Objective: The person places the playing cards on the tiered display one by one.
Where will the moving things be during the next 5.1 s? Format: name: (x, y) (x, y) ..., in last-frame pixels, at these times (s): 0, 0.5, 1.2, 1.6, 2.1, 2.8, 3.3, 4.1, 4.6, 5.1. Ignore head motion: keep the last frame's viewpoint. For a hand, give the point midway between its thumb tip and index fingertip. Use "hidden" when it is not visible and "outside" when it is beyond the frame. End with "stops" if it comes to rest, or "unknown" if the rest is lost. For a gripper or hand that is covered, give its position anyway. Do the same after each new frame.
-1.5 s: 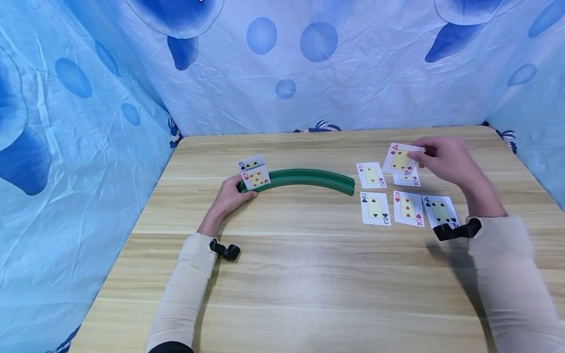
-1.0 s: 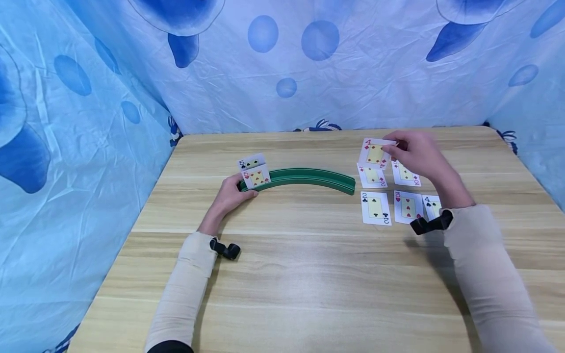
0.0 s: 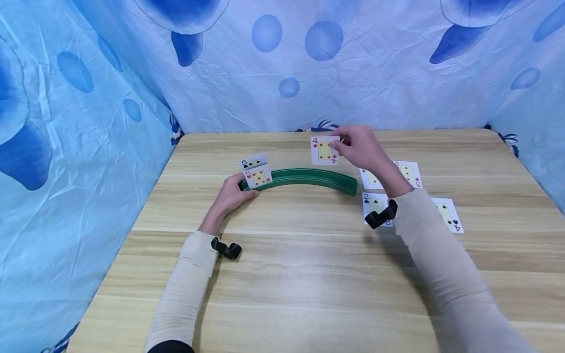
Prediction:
four of diamonds playing card: (325, 150) (306, 151) (286, 156) (284, 157) stops
right hand: (326, 141) (306, 141) (284, 145) (281, 147) (280, 151) (285, 148) (297, 145) (331, 155) (357, 159) (377, 163)

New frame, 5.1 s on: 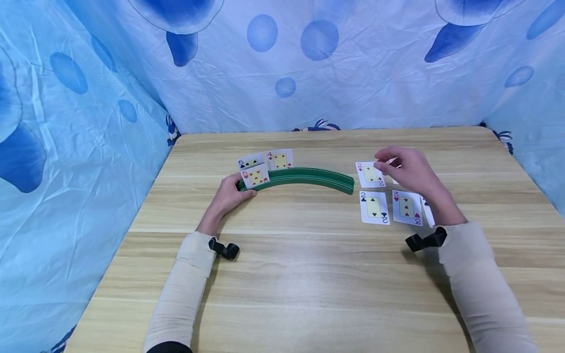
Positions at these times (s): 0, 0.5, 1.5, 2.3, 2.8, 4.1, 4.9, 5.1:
four of spades playing card: (428, 213) (428, 213) (428, 213) (428, 213) (443, 214) (447, 215) (456, 215) (451, 210)
right hand: (373, 161) (391, 168) (421, 185) (430, 204) (432, 217) (438, 211) (459, 205) (458, 200)

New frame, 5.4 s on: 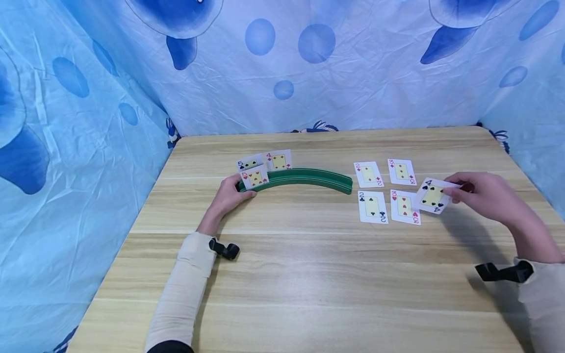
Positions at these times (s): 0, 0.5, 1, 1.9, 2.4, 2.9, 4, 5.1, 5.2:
four of spades playing card: (434, 196) (401, 178) (369, 167) (322, 161) (305, 159) (290, 164) (281, 170) stops
right hand: (443, 188) (410, 171) (375, 159) (325, 151) (305, 149) (290, 155) (280, 161) (294, 154) (300, 154)

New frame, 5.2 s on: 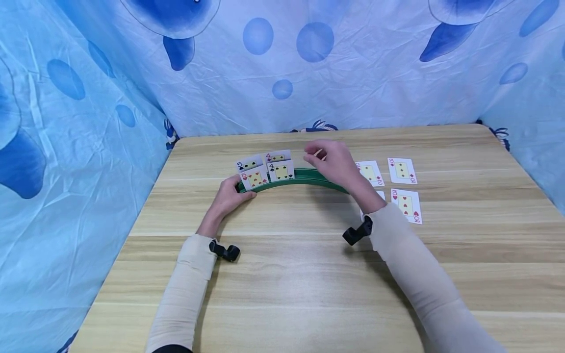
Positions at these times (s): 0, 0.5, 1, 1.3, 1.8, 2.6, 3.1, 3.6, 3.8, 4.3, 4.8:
right hand: (300, 154) (336, 151) (366, 151) (380, 152) (391, 159) (394, 172) stops

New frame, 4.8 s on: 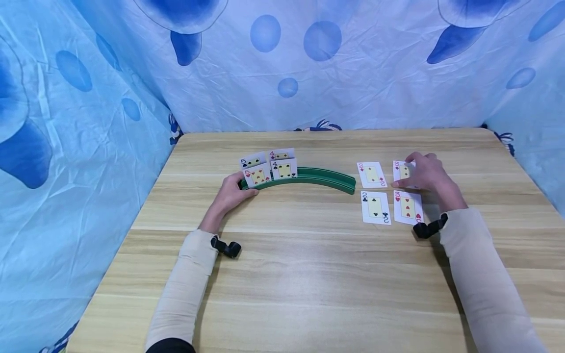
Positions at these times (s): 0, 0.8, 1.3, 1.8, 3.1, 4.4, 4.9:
three of diamonds playing card: (406, 175) (407, 174) (408, 171) (408, 170) (377, 150) (316, 150) (311, 155)
right hand: (399, 173) (401, 169) (402, 168) (411, 161) (382, 139) (317, 140) (312, 145)

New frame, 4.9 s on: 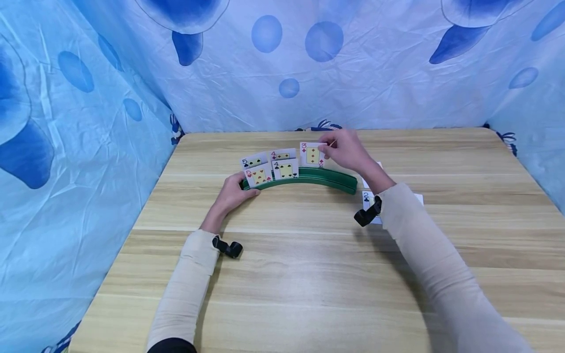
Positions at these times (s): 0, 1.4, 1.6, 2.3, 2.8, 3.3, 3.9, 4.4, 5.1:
three of hearts playing card: (419, 199) (419, 199) (419, 199) (419, 199) (419, 199) (419, 199) (419, 199) (410, 214) (413, 213)
right hand: (313, 145) (316, 149) (325, 146) (368, 161) (381, 174) (394, 191) (403, 203) (402, 211) (406, 210)

